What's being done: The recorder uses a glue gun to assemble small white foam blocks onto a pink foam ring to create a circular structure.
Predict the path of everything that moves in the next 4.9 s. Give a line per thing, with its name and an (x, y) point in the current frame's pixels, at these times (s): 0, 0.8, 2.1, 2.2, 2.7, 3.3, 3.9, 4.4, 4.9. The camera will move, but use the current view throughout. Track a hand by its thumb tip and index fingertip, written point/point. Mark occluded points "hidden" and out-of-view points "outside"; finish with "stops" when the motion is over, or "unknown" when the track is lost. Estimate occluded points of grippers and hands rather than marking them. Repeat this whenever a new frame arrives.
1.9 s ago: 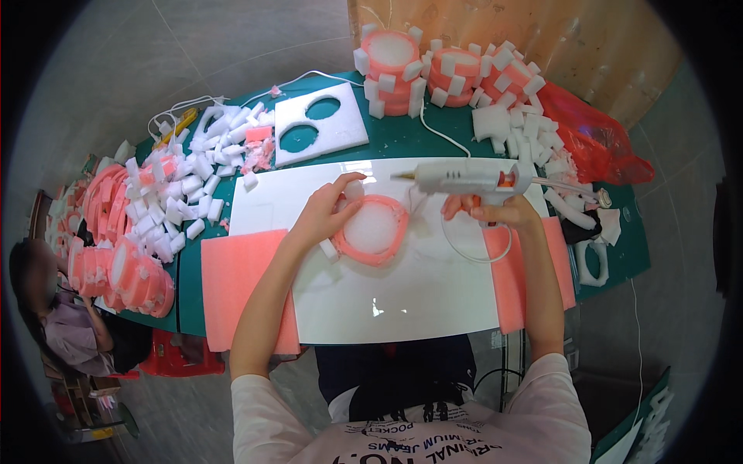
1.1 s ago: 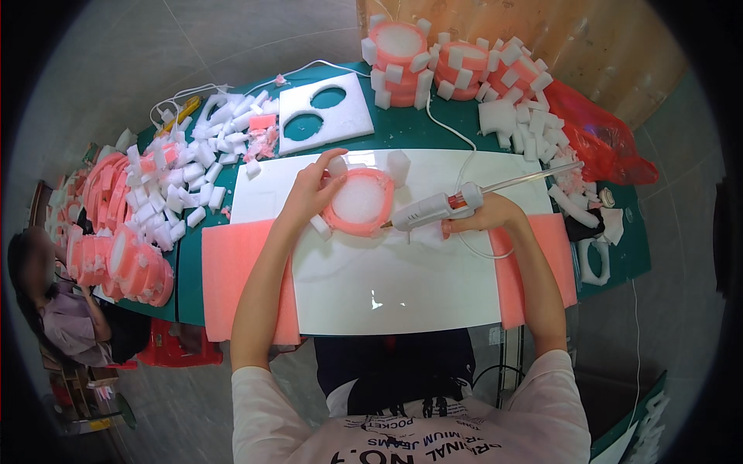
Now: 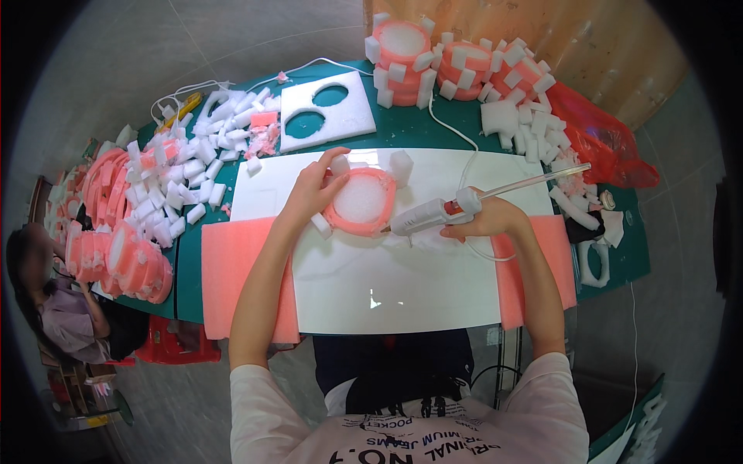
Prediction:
white hot glue gun: (442, 212) (443, 213) (470, 128) (467, 129) stops
pink foam ring with white blocks: hidden (360, 202) (364, 201) (365, 200) (354, 166) (330, 139) (326, 135) (337, 129) (313, 126)
right hand: (444, 236)/(447, 230) (442, 240)/(445, 218) (472, 154)/(478, 143) (468, 155)/(476, 142) (466, 156)/(478, 143) (475, 199)/(489, 185) (257, 269)/(236, 256) (216, 222)/(203, 211) (211, 225)/(194, 217)

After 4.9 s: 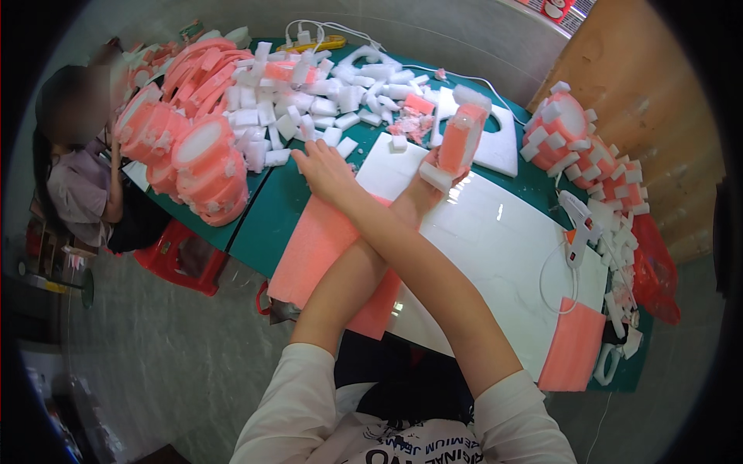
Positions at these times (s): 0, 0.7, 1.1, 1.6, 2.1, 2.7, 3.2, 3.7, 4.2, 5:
pink foam ring with white blocks: (462, 139) (478, 157) (475, 159) (473, 170) (478, 202) (482, 234) (494, 240) (487, 247) stops
small white foam block: (314, 167) (332, 194) (526, 249) (547, 228) (555, 245) (517, 276) (511, 280) (490, 288) stops
left hand: (447, 148)/(453, 145) (460, 154)/(456, 145) (465, 154)/(457, 144) (467, 161)/(457, 147) (475, 183)/(472, 168) (481, 210)/(487, 193) (482, 210)/(490, 193) (485, 220)/(497, 194) (481, 243)/(500, 198) (481, 245)/(503, 203)
right hand: (311, 173)/(297, 155) (328, 214)/(333, 176) (516, 262)/(542, 233) (545, 244)/(551, 227) (559, 252)/(569, 236) (519, 287)/(528, 267) (511, 293)/(518, 270) (492, 299)/(494, 284) (489, 301)/(494, 287) (488, 299)/(493, 274)

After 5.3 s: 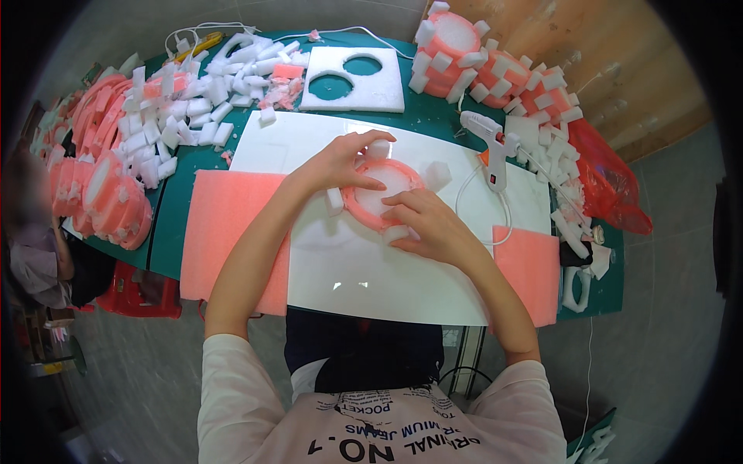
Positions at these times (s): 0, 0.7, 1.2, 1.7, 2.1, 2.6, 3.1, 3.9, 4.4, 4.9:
left hand: (379, 189)/(393, 143) (381, 188)/(394, 142) (376, 189)/(387, 143) (377, 190)/(387, 143) (377, 190)/(388, 142) (377, 190)/(387, 144) (378, 176)/(385, 136) stops
right hand: (398, 244)/(388, 218) (395, 242)/(390, 219) (389, 250)/(387, 223) (388, 252)/(394, 225) (390, 249)/(395, 243) (385, 249)/(388, 231) (382, 253)/(387, 226) stops

